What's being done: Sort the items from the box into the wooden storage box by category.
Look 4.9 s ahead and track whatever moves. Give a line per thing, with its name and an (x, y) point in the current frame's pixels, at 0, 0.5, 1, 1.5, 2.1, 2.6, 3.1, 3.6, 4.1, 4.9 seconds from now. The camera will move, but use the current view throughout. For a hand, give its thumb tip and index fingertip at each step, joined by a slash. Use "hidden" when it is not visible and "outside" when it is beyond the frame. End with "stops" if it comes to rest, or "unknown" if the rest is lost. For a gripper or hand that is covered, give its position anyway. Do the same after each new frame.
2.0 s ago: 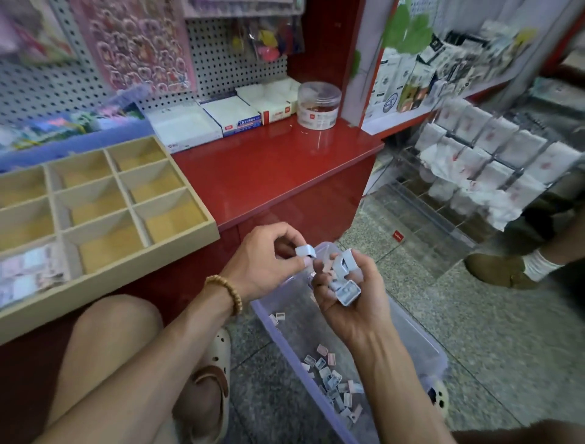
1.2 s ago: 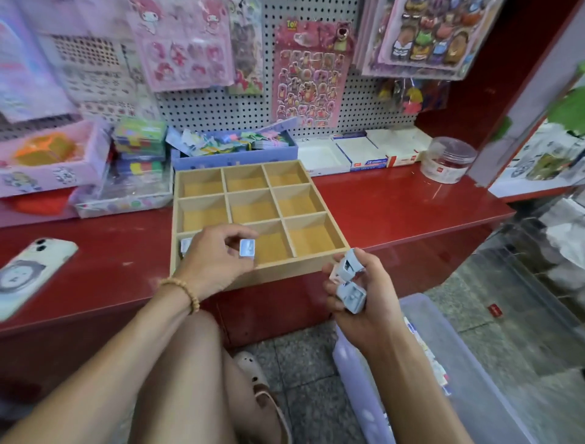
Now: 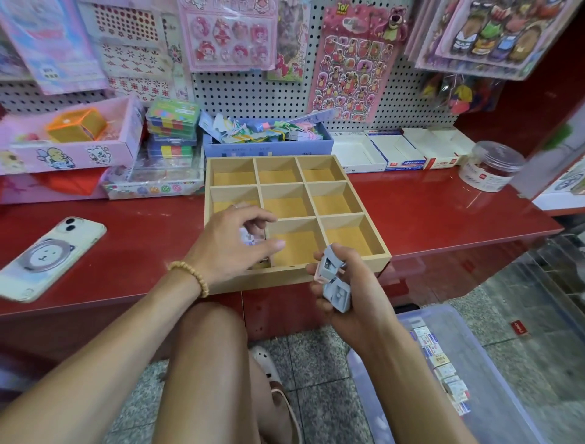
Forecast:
handful of small pencil sharpeners: (333, 279) (320, 285) (324, 272) (322, 280) (321, 280) (321, 282) (316, 279) (299, 289) (286, 263) (312, 274)
blue pencil sharpener: hidden (312, 249) (271, 239) (230, 252) (233, 249) (233, 251) (233, 251) hidden hidden (232, 251)
blue pencil sharpener: hidden hidden hidden hidden hidden hidden hidden (275, 255) (237, 234) (217, 254)
left hand: (282, 244)/(277, 221) (315, 258)/(309, 244) (272, 254)/(268, 237) (229, 259)/(239, 239) (236, 257)/(235, 233) (238, 262)/(240, 235) (243, 261)/(243, 236) (284, 268)/(284, 244) (239, 247)/(243, 225) (226, 265)/(222, 247)
right hand: (327, 248)/(312, 259) (317, 235)/(295, 252) (312, 243)/(308, 246) (311, 252)/(305, 254) (310, 251)/(305, 252) (310, 254)/(304, 254) (306, 251)/(291, 251) (275, 244)/(269, 250) (267, 228)/(262, 234) (289, 241)/(283, 241)

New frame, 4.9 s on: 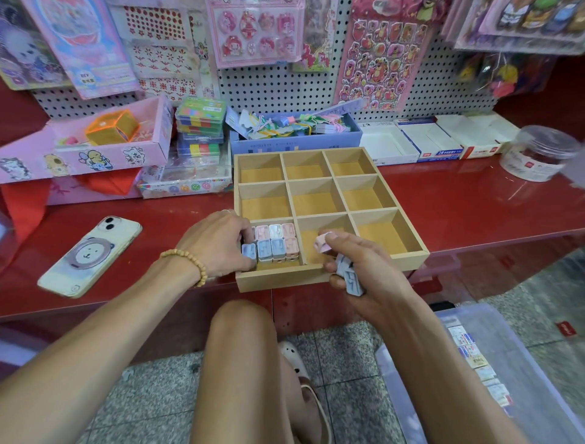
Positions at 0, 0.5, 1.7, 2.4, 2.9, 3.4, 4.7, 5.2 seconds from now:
handful of small pencil sharpeners: (347, 273) (342, 284) (359, 265) (355, 265) (371, 278) (348, 254) hidden hidden
pink pencil sharpener: (324, 242) (316, 249) (286, 223) hidden hidden (288, 226) stops
blue pencil sharpener: hidden hidden hidden hidden (336, 248) (273, 224) hidden (276, 227)
blue pencil sharpener: hidden hidden hidden hidden hidden hidden (322, 238) (265, 224)
blue pencil sharpener: hidden hidden hidden hidden hidden hidden (345, 259) (337, 249)
left hand: (257, 263)/(254, 245) (291, 254)/(286, 229) (292, 233)/(292, 210) (346, 281)/(355, 248) (334, 261)/(337, 242) (280, 238)/(278, 217) (329, 254)/(329, 231) (274, 232)/(273, 207)
right hand: (322, 238)/(316, 238) (317, 239)/(320, 255) (350, 229)/(342, 233) (347, 229)/(336, 233) (344, 237)/(348, 259) (342, 252)/(337, 231) (324, 228)/(319, 238) (331, 243)/(329, 225)

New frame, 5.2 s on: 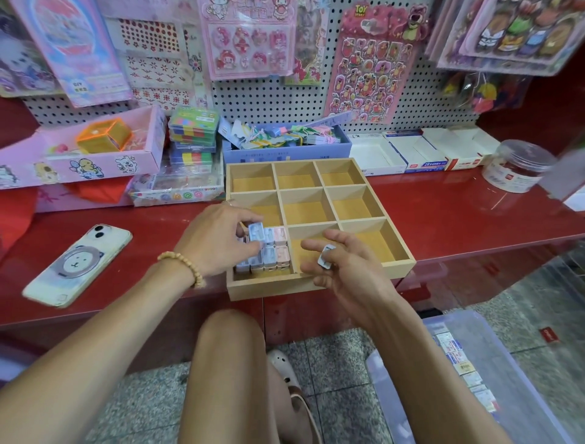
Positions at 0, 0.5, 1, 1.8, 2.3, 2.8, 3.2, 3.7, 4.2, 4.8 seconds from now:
blue pencil sharpener: (326, 257) (326, 254) (309, 248) (261, 236) (241, 239) stops
left hand: (265, 241)/(265, 217) (260, 245)/(262, 231) (315, 268)/(320, 239) (273, 249)/(269, 229) (248, 248)/(247, 230) (250, 226)/(248, 213) (344, 279)/(352, 270) (466, 378)/(470, 379) (430, 359)/(422, 355) (423, 359)/(416, 355)
right hand: (321, 252)/(319, 234) (321, 250)/(318, 246) (313, 249)/(312, 246) (321, 237)/(317, 242) (361, 235)/(352, 236) (393, 243)/(381, 241) (504, 302)/(492, 299) outside (479, 441)/outside (402, 423)/(419, 407)

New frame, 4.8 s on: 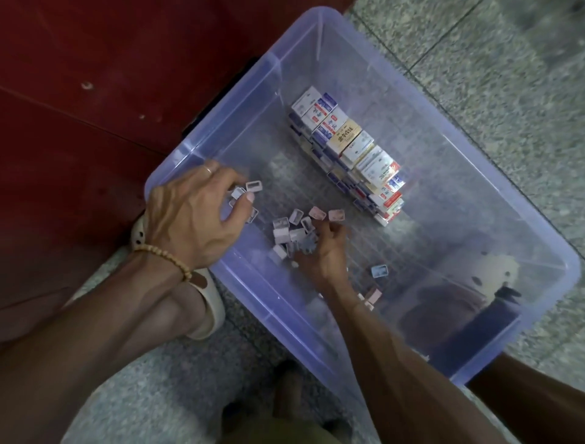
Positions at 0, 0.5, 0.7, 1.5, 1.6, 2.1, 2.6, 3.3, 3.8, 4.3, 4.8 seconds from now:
handful of pastel pencil sharpeners: (304, 238) (291, 224) (279, 216) (285, 211) (286, 211) (304, 215) (338, 226) hidden hidden hidden hidden
blue pencil sharpener: hidden hidden hidden hidden hidden (292, 208) (311, 205) hidden hidden hidden hidden
left hand: (248, 190)/(243, 183) (247, 188)/(241, 183) (247, 188)/(241, 183) (245, 188)/(239, 184) (244, 187)/(238, 184) (246, 189)/(239, 185) (303, 209)/(287, 160) unknown
right hand: (293, 250)/(312, 216) (281, 248)/(289, 205) (271, 234)/(272, 203) (279, 228)/(282, 209) (278, 225)/(279, 206) (311, 200)/(291, 196) (361, 188)/(312, 172) unknown

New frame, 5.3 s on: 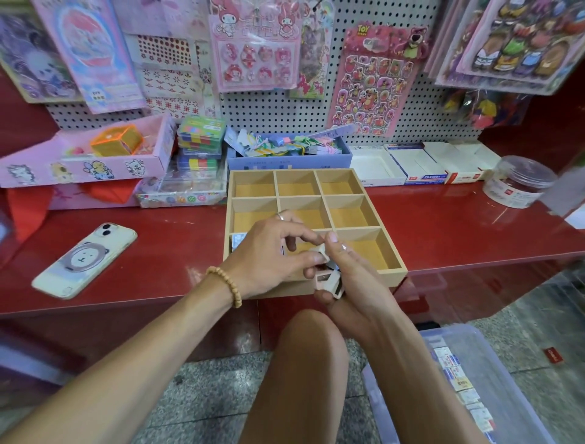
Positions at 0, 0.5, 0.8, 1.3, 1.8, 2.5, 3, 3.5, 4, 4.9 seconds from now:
handful of pastel pencil sharpeners: (330, 279) (329, 273) (337, 274) (339, 279) (332, 274) (321, 279) (329, 282) (321, 289) (318, 269) (318, 271)
white pencil sharpener: (321, 254) (284, 247) (252, 249) (261, 253) stops
blue pencil sharpener: hidden hidden hidden hidden (328, 250) (256, 238) (249, 254) hidden hidden (251, 254)
blue pencil sharpener: hidden hidden hidden hidden hidden hidden (313, 254) (296, 254) (279, 252) (231, 254)
left hand: (325, 258)/(326, 245) (297, 263)/(292, 241) (261, 260)/(265, 240) (256, 258)/(274, 233) (269, 255)/(266, 237) (263, 253)/(268, 230) (259, 262)/(257, 239) (278, 257)/(277, 245) (277, 244)/(276, 246) (235, 261)/(242, 235)
right hand: (326, 232)/(304, 239) (319, 234)/(309, 232) (325, 238)/(322, 250) (327, 247)/(320, 259) (314, 253)/(312, 251) (308, 239)/(312, 233) (313, 248)/(315, 255) (294, 262)/(301, 261) (282, 263)/(288, 249) (303, 262)/(307, 244)

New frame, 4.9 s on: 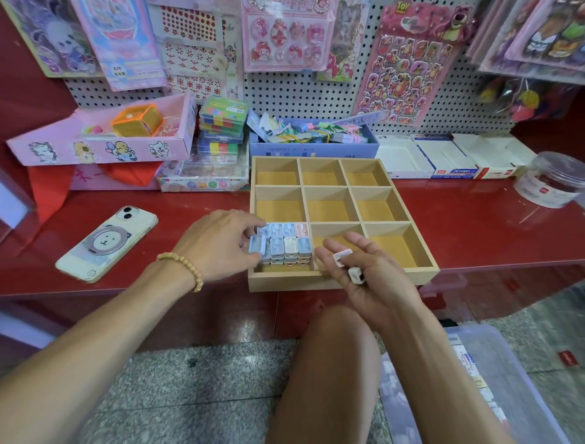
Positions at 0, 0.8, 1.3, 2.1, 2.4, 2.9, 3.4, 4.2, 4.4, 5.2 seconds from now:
pink pencil sharpener: hidden (343, 264) (348, 245) (376, 239) (353, 232) (357, 245) (355, 236) hidden hidden (354, 239)
white pencil sharpener: hidden (365, 287) hidden hidden (414, 265) (435, 271) (422, 273) (415, 252) (406, 245) (343, 240)
left hand: (262, 252)/(269, 225) (305, 251)/(299, 233) (354, 247)/(354, 233) (370, 249)/(381, 231) (356, 242)/(366, 225) (363, 250)/(355, 242) (363, 233)/(358, 236) (422, 271)/(423, 245) (418, 261)/(412, 234) (347, 235)/(339, 240)
right hand: (334, 256)/(337, 238) (344, 253)/(346, 244) (357, 249)/(350, 244) (379, 237)/(379, 239) (404, 243)/(398, 234) (433, 258)/(431, 239) (424, 264)/(426, 260) (421, 245)/(421, 258) (410, 242)/(409, 256) (467, 257)/(458, 257)

